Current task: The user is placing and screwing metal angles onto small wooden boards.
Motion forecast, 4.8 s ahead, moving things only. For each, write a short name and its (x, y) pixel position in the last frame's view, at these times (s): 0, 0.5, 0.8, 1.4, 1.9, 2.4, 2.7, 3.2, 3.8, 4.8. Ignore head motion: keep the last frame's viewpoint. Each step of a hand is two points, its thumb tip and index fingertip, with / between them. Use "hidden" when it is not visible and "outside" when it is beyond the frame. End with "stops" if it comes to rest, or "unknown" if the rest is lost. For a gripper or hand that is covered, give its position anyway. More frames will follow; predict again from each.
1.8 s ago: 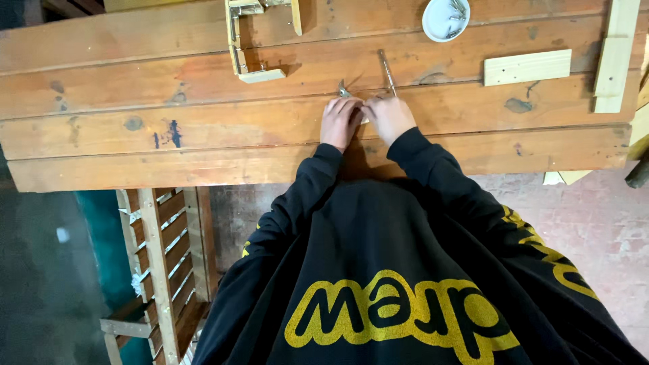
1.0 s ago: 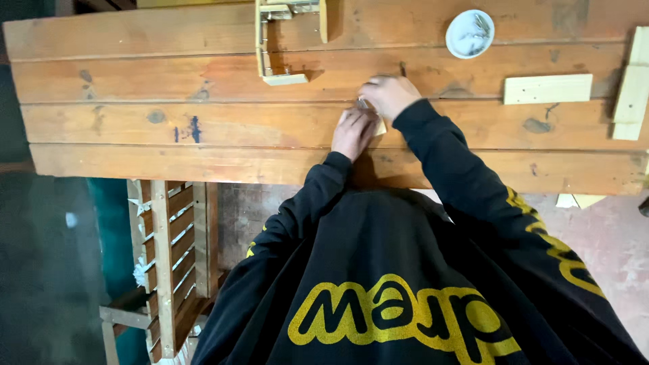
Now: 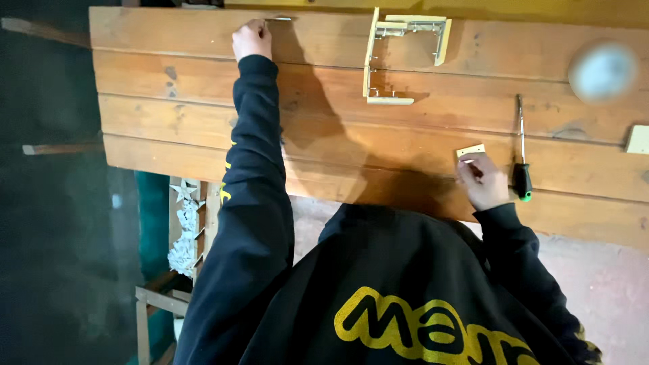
small square wooden board with holes: (471, 154) (467, 152) (464, 157) (547, 152) outside outside outside stops
rectangular wooden board: (416, 19) (416, 19) (416, 19) (416, 19) (416, 19) (416, 19) (416, 19) (416, 19) (420, 11) (444, 134)
small wooden board: (443, 43) (443, 43) (443, 43) (443, 43) (443, 43) (443, 43) (443, 43) (443, 43) (438, 54) (412, 144)
second metal angle bracket: (431, 28) (431, 28) (431, 28) (431, 28) (431, 28) (431, 28) (431, 28) (431, 28) (432, 17) (430, 145)
left hand: (262, 24)/(266, 30) (262, 26)/(265, 40) (384, 147)/(381, 142) (527, 149)/(531, 140) outside (626, 142)/outside (611, 161)/(621, 145) (432, 178)/(431, 169) (401, 173)/(403, 166) (425, 157)/(419, 115)
right hand: (462, 164)/(461, 162) (470, 153)/(477, 138) (474, 171)/(497, 144) (532, 165)/(573, 144) outside outside outside (463, 121)/(482, 102) (426, 18)/(445, 26) (440, 153)/(442, 161)

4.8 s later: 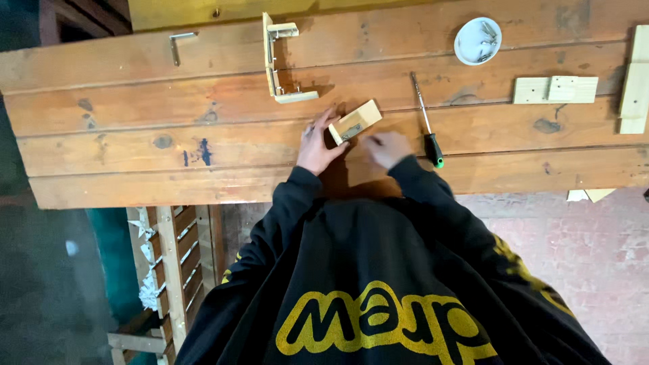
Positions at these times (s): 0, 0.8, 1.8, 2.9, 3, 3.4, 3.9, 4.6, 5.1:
screwdriver with black and green handle: (427, 124) (437, 120) (392, 128) (391, 127) (390, 126) (375, 129) (354, 131) (361, 131) (353, 138)
rectangular wooden board: (358, 120) (357, 121) (357, 120) (357, 123) (358, 123) (345, 124) (354, 124) (356, 124) (351, 126)
left hand: (349, 144)/(333, 106) (371, 163)/(365, 136) (377, 151)/(362, 124) (375, 151)/(360, 126) stops
right hand: (363, 138)/(369, 145) (447, 120)/(458, 122) (403, 110)/(419, 122) (414, 106)/(424, 129) (406, 106)/(424, 124) (350, 119)/(375, 112) (390, 114)/(362, 120) (373, 135)/(359, 116) (373, 130)/(355, 125)

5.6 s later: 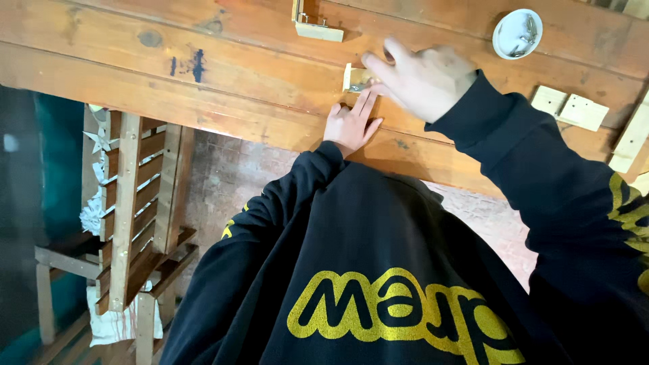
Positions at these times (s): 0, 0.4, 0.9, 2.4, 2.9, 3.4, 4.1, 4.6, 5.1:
screwdriver with black and green handle: (416, 77) (442, 73) (439, 88) (442, 90) (445, 88) (402, 93) (389, 80) (372, 66) (365, 77)
rectangular wooden board: (364, 79) (376, 80) (378, 80) (368, 98) (367, 99) (365, 100) (363, 100) (365, 100) (370, 99)
small wooden board: (347, 77) (347, 75) (348, 75) (368, 65) (369, 65) (366, 65) stops
left hand: (381, 118)/(373, 90) (379, 116)/(377, 84) (377, 120)/(394, 98) (354, 105)/(356, 84) (358, 92)/(355, 80) (359, 89)/(354, 83) stops
right hand: (374, 85)/(376, 58) (456, 82)/(474, 80) (429, 118)/(447, 105) (371, 130)/(378, 96) (444, 102)/(456, 108) (413, 96)/(418, 94) (399, 81)/(406, 78) (369, 46)/(378, 29) (367, 59)/(404, 70)

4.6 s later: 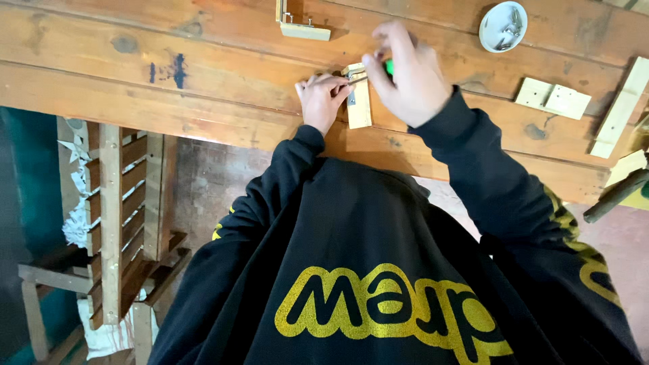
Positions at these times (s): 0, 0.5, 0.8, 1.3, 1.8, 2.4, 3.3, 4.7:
screwdriver with black and green handle: (371, 75) (362, 83) (359, 86) (358, 87) (362, 85) (368, 83) (362, 90) (434, 88)
rectangular wooden board: (359, 101) (364, 101) (364, 102) (370, 103) (370, 103) (368, 102) (368, 102) (369, 85)
second metal angle bracket: (351, 94) (355, 95) (355, 96) (358, 96) (357, 90) (357, 96) (358, 95) (357, 82)
left hand: (353, 86)/(348, 84) (355, 87)/(350, 85) (356, 87)/(350, 88) (356, 88)/(351, 90) (358, 88)/(352, 87) (357, 88)/(352, 87) (358, 88)/(350, 87) (360, 111)/(358, 109)
right hand: (368, 55)/(376, 37) (363, 64)/(401, 75) (369, 89)/(373, 74) (396, 75)/(373, 77) (362, 100)/(342, 71) (362, 98)/(368, 56) (390, 74)/(367, 66) (362, 107)/(363, 101)

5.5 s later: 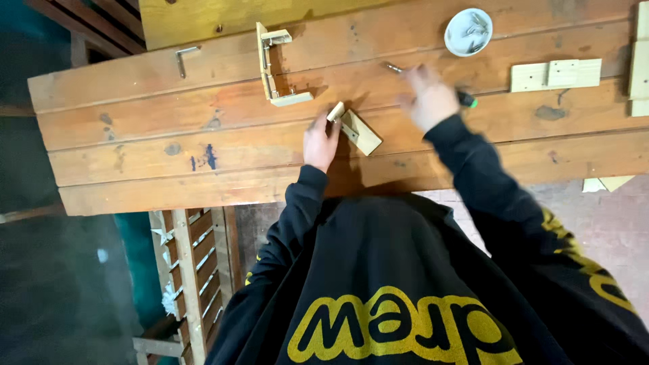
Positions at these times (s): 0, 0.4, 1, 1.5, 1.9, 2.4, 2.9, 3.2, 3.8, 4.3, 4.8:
screwdriver with black and green handle: (431, 84) (443, 65) (443, 65) (443, 65) (443, 65) (436, 71) (404, 109) (359, 114) (369, 110) (366, 111) (346, 112)
rectangular wooden board: (361, 133) (353, 127) (579, 66) (570, 76) (559, 76) stops
small wooden board: (336, 112) (313, 114) (347, 123) (354, 128) (361, 126) (361, 126) (358, 115) (359, 112) stops
second metal angle bracket: (347, 129) (328, 123) (359, 132) (358, 136) (367, 135) (365, 132) (363, 121) stops
left hand: (338, 121)/(333, 111) (317, 119)/(312, 115) (350, 127)/(338, 119) (355, 132)/(339, 122) (364, 132)/(345, 118) (359, 137)/(354, 128) (362, 127)/(358, 120) (359, 124)/(359, 118) (360, 119)/(360, 118) stops
right hand: (401, 97)/(402, 77) (353, 143)/(366, 124) (558, 82)/(557, 59) (542, 88)/(539, 57) (462, 101)/(483, 68) (461, 79)/(474, 60) (424, 92)/(448, 96) (384, 101)/(402, 115) (382, 98)/(417, 108) (382, 96)/(413, 110) (353, 102)/(368, 97)

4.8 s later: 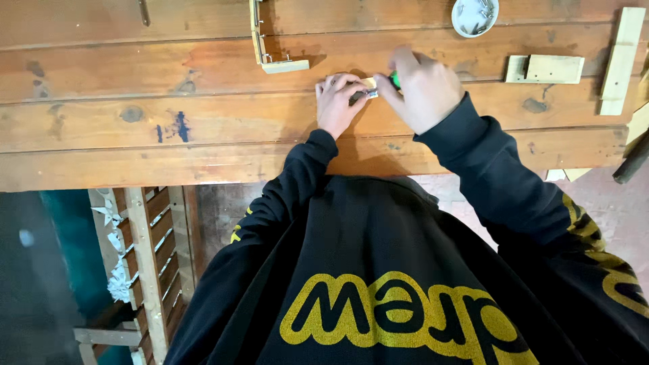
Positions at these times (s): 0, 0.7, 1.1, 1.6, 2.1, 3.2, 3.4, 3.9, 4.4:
screwdriver with black and green handle: (385, 84) (385, 92) (378, 100) (387, 97) (383, 101) (430, 99) (427, 97) (473, 76) (473, 76)
left hand: (367, 94)/(364, 93) (368, 95)/(366, 93) (365, 98)/(369, 92) (366, 98)/(369, 93) (367, 97)/(369, 93) (369, 97)/(366, 92) (369, 96)/(367, 91) (376, 111)/(374, 110) (367, 101)/(368, 92)
right hand: (380, 74)/(398, 70) (390, 102)/(385, 75) (368, 99)/(383, 81) (401, 82)/(389, 64) (388, 99)/(383, 75) (426, 122)/(437, 118) (419, 120)/(431, 108) (382, 112)/(387, 112) (427, 72)/(426, 87)

